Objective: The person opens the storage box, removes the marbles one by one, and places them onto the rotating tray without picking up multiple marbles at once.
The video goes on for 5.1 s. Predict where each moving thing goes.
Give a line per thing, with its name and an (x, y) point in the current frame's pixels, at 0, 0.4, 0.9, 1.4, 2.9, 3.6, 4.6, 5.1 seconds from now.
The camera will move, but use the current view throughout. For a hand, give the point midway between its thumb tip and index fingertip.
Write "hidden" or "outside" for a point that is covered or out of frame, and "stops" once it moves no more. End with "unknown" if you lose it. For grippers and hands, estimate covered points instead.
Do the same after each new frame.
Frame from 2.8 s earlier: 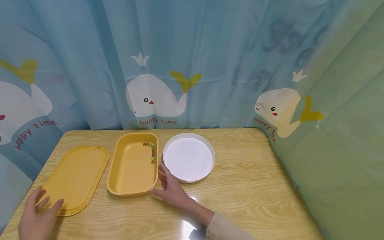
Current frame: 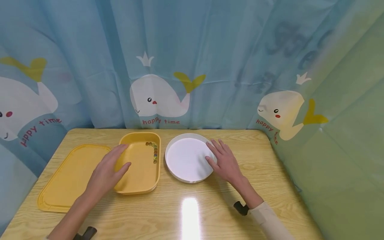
left hand: (128, 156) (137, 154) (144, 152) (149, 151) (155, 159) (155, 161) (157, 164) (156, 165)
right hand: (206, 151) (210, 152) (208, 158) (204, 167) (201, 177) stops

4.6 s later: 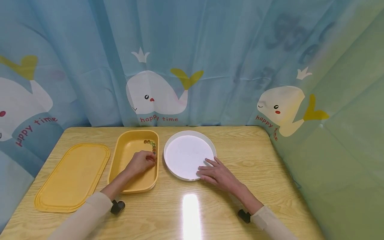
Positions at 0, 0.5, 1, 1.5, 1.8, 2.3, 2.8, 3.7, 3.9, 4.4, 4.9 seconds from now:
small glass marble: (154, 160) (154, 160) (153, 158) (154, 148) (162, 145) (176, 146) (185, 144) (192, 145) (192, 146) stops
left hand: (155, 163) (154, 164) (152, 160) (154, 148) (162, 145) (176, 147) (185, 145) (192, 146) stops

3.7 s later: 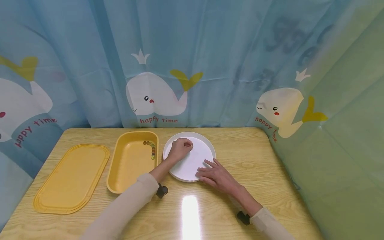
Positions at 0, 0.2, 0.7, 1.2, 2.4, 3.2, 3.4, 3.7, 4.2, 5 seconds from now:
left hand: (192, 147) (191, 147) (192, 149) (191, 150) (191, 149) (190, 148) (191, 148) (191, 147) (194, 140) (183, 134)

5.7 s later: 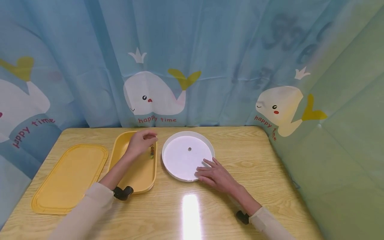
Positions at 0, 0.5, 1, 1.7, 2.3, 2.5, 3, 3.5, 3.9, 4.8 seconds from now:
left hand: (156, 137) (149, 144) (149, 151) (151, 156) (152, 156) (152, 157) (152, 158) (152, 159) (152, 159) (153, 152)

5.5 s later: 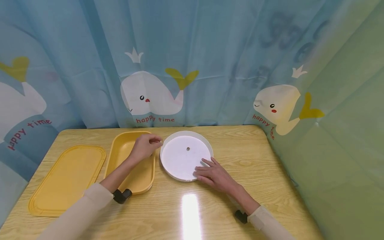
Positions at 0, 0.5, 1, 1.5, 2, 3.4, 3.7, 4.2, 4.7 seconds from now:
yellow-green glass marble: (162, 143) (176, 143) (184, 143) (185, 144) stops
left hand: (161, 142) (176, 144) (184, 144) stops

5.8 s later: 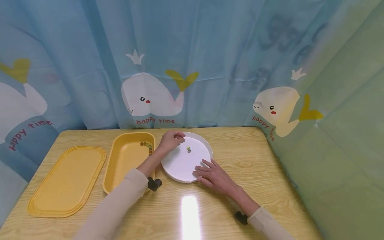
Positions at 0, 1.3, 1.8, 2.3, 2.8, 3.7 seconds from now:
left hand: (183, 139) (144, 139) (140, 141) (139, 143) stops

